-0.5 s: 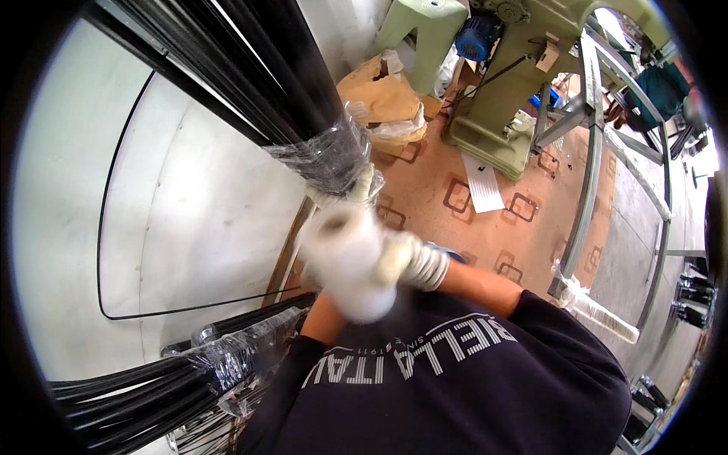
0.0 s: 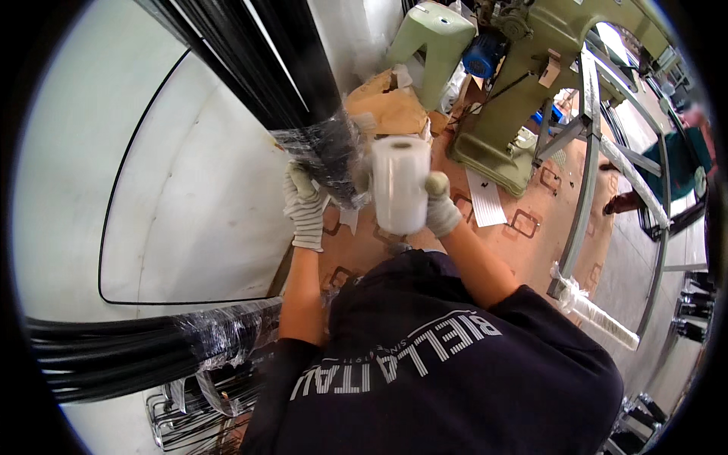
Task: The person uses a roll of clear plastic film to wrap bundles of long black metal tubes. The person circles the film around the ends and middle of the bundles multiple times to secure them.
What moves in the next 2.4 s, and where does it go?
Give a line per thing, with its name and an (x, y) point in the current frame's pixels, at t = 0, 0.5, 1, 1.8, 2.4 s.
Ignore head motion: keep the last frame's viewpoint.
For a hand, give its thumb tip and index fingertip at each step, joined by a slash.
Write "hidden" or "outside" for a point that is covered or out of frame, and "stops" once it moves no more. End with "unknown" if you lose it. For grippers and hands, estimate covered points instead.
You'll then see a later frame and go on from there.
roll of clear plastic film: (400, 185) (415, 182) (401, 252) (262, 389) (208, 380)
left hand: (310, 163)/(310, 150) (353, 172)/(316, 155) (384, 280)/(354, 224) (261, 400)/(267, 372) (222, 381)/(199, 384)
right hand: (431, 186)/(379, 159) (444, 185)/(395, 156) (408, 215)/(381, 213) (278, 398)/(253, 382) (245, 405)/(238, 392)

